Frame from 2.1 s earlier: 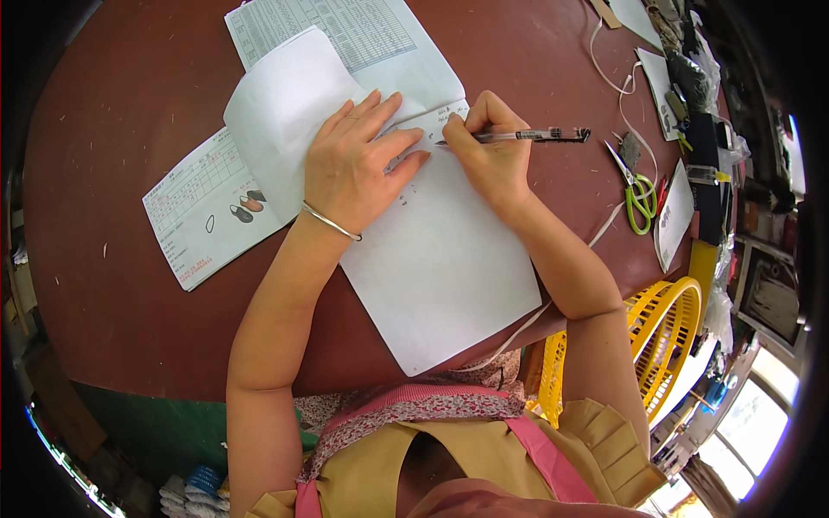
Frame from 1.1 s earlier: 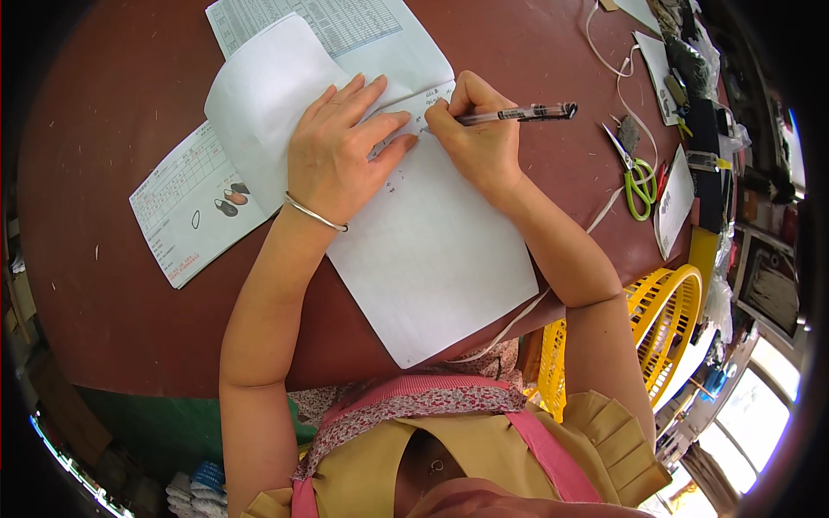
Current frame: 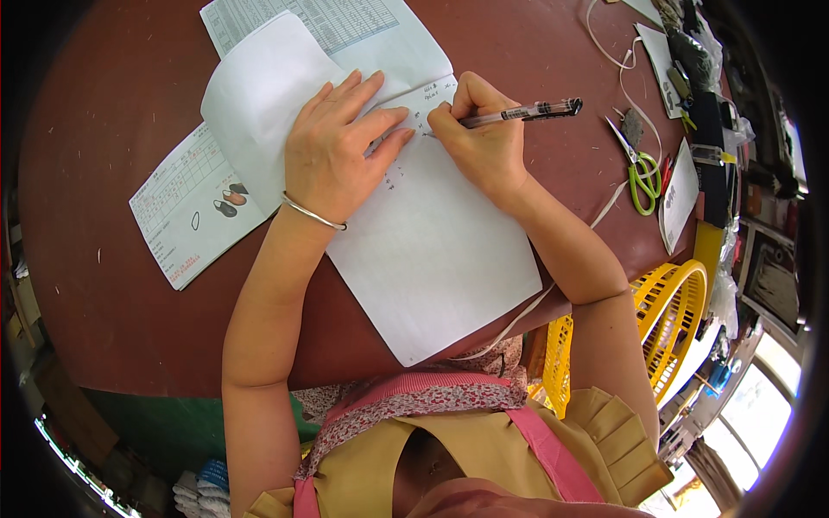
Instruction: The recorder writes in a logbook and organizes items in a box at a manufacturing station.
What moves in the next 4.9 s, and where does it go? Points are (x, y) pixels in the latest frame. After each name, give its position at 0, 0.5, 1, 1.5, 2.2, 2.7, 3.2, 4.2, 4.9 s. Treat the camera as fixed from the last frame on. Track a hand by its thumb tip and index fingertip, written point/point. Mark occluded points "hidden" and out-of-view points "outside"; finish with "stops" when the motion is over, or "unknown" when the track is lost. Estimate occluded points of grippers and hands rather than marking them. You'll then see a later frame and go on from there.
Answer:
clear and black pen: (505, 117) (508, 121) (509, 121) (512, 127) (514, 136) (520, 144) (516, 143) (521, 147) (518, 92)
right hand: (436, 110)/(468, 122) (438, 119)/(472, 129) (440, 118)/(474, 128) (443, 119)/(476, 133) (444, 125)/(478, 138) (449, 131)/(483, 146) (447, 133)/(480, 145) (449, 140)/(482, 151) (448, 71)/(488, 96)

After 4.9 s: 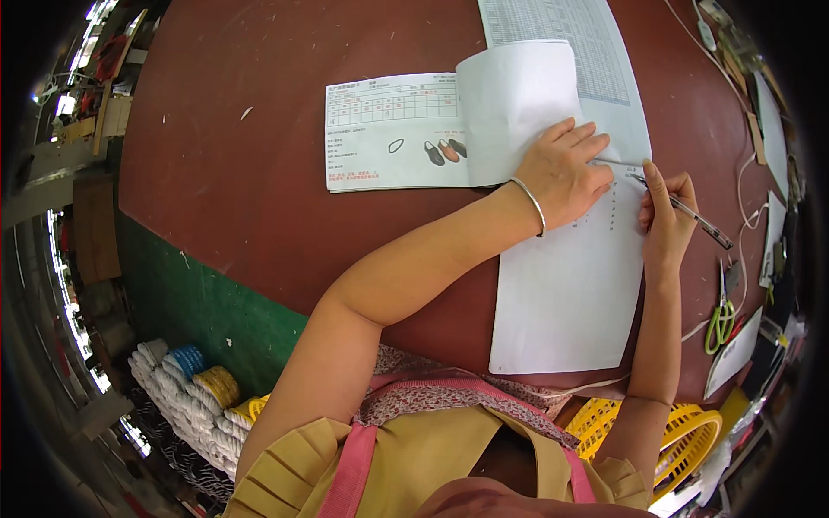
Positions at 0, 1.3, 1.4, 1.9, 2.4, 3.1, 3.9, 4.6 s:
clear and black pen: (683, 208) (663, 243) (673, 235) (683, 195) (677, 202) (683, 204) (679, 211) (676, 209)
right hand: (647, 165)/(662, 199) (624, 209)/(643, 235) (633, 199)/(650, 227) (644, 173)/(657, 195) (640, 169)/(651, 193) (645, 169)/(657, 195) (640, 178)/(656, 204) (636, 178)/(654, 203)

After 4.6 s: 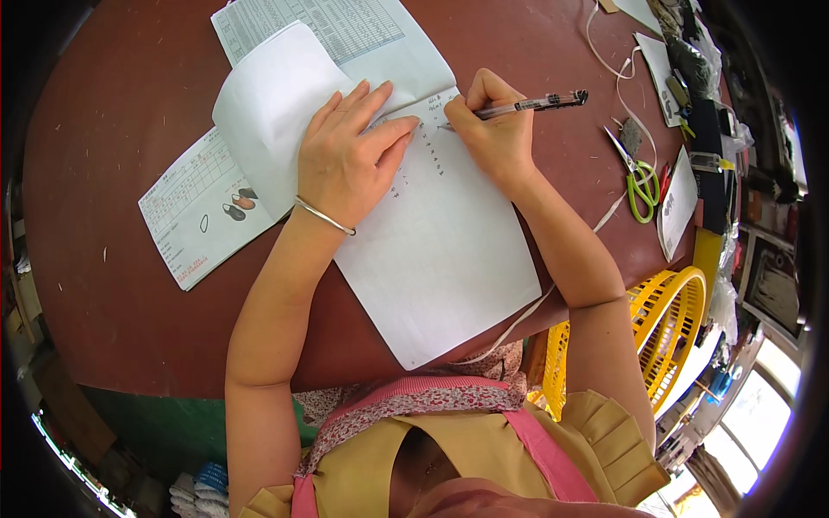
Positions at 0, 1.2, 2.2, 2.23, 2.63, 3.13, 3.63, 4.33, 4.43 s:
clear and black pen: (514, 107) (520, 113) (525, 124) (526, 127) (522, 128) (524, 126) (536, 133) stops
right hand: (451, 103)/(484, 117) (464, 112)/(488, 123) (460, 113)/(491, 129) (459, 113)/(491, 130) (458, 119)/(490, 134) (457, 119)/(490, 133) (472, 117)/(500, 138) (458, 109)/(493, 127) (461, 107)/(495, 126)

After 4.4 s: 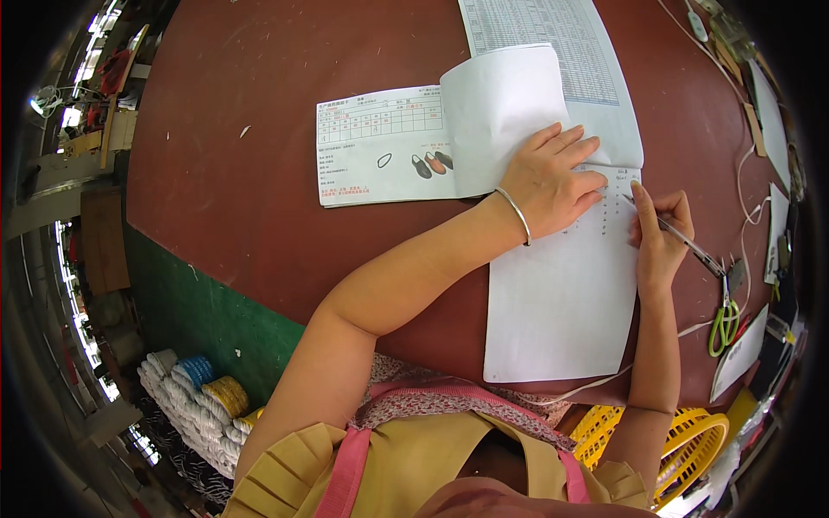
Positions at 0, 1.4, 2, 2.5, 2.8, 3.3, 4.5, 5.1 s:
clear and black pen: (676, 234) (669, 238) (682, 236) (681, 242) (670, 250) (665, 247) (669, 254) (679, 254)
right hand: (636, 187)/(653, 216) (628, 204)/(646, 230) (644, 204)/(656, 228) (644, 203)/(654, 231) (629, 210)/(645, 238) (625, 210)/(644, 237) (631, 217)/(646, 243) (642, 215)/(656, 243)

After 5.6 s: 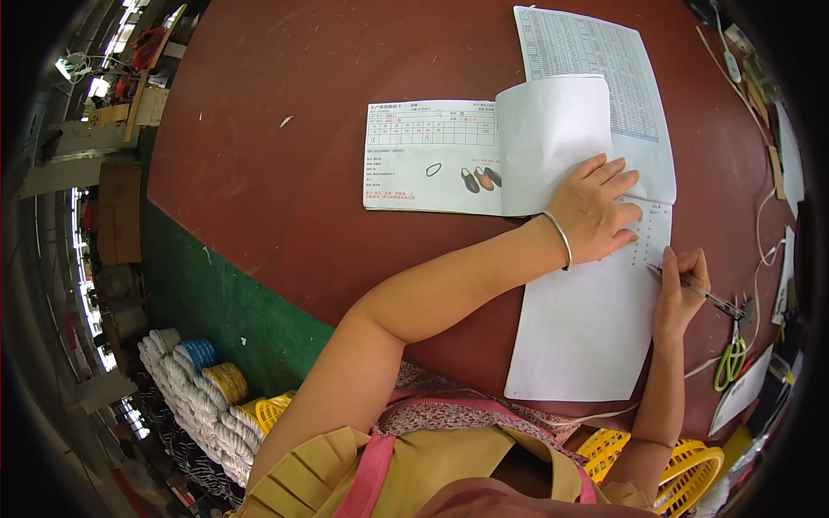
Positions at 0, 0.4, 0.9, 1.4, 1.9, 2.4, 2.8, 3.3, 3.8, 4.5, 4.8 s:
left hand: (629, 239)/(632, 219) (623, 233)/(633, 212) (623, 227)/(630, 210) (621, 220)/(631, 210) (620, 215)/(630, 204) (605, 203)/(625, 211) (605, 209)/(625, 214) (607, 212)/(624, 215) (614, 220)/(625, 219) (618, 222)/(627, 222) (611, 221)/(626, 218)

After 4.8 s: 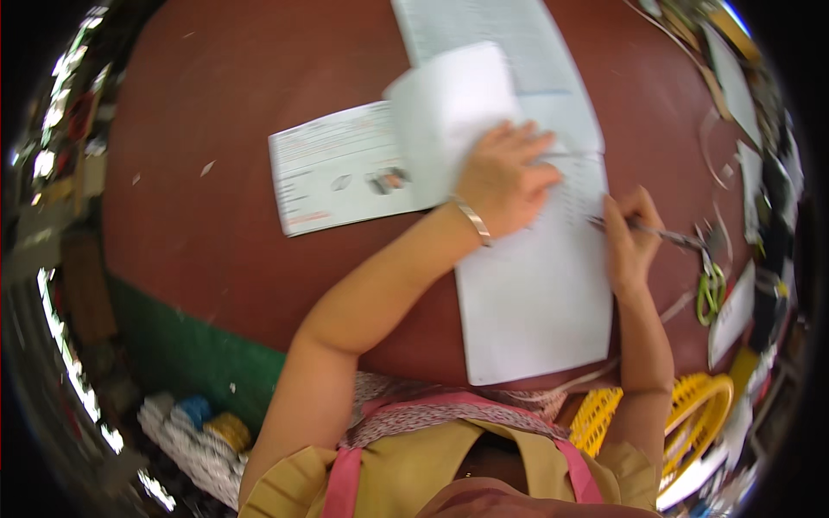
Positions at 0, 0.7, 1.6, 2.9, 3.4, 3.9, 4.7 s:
clear and black pen: (646, 231) (645, 231) (641, 232) (637, 232) (638, 231) (657, 226) (628, 171)
right hand: (607, 199)/(621, 223) (600, 197)/(618, 223) (597, 199)/(616, 225) (591, 200)/(611, 224) (592, 201)/(614, 224) (607, 185)/(630, 219) (573, 147)/(598, 175)

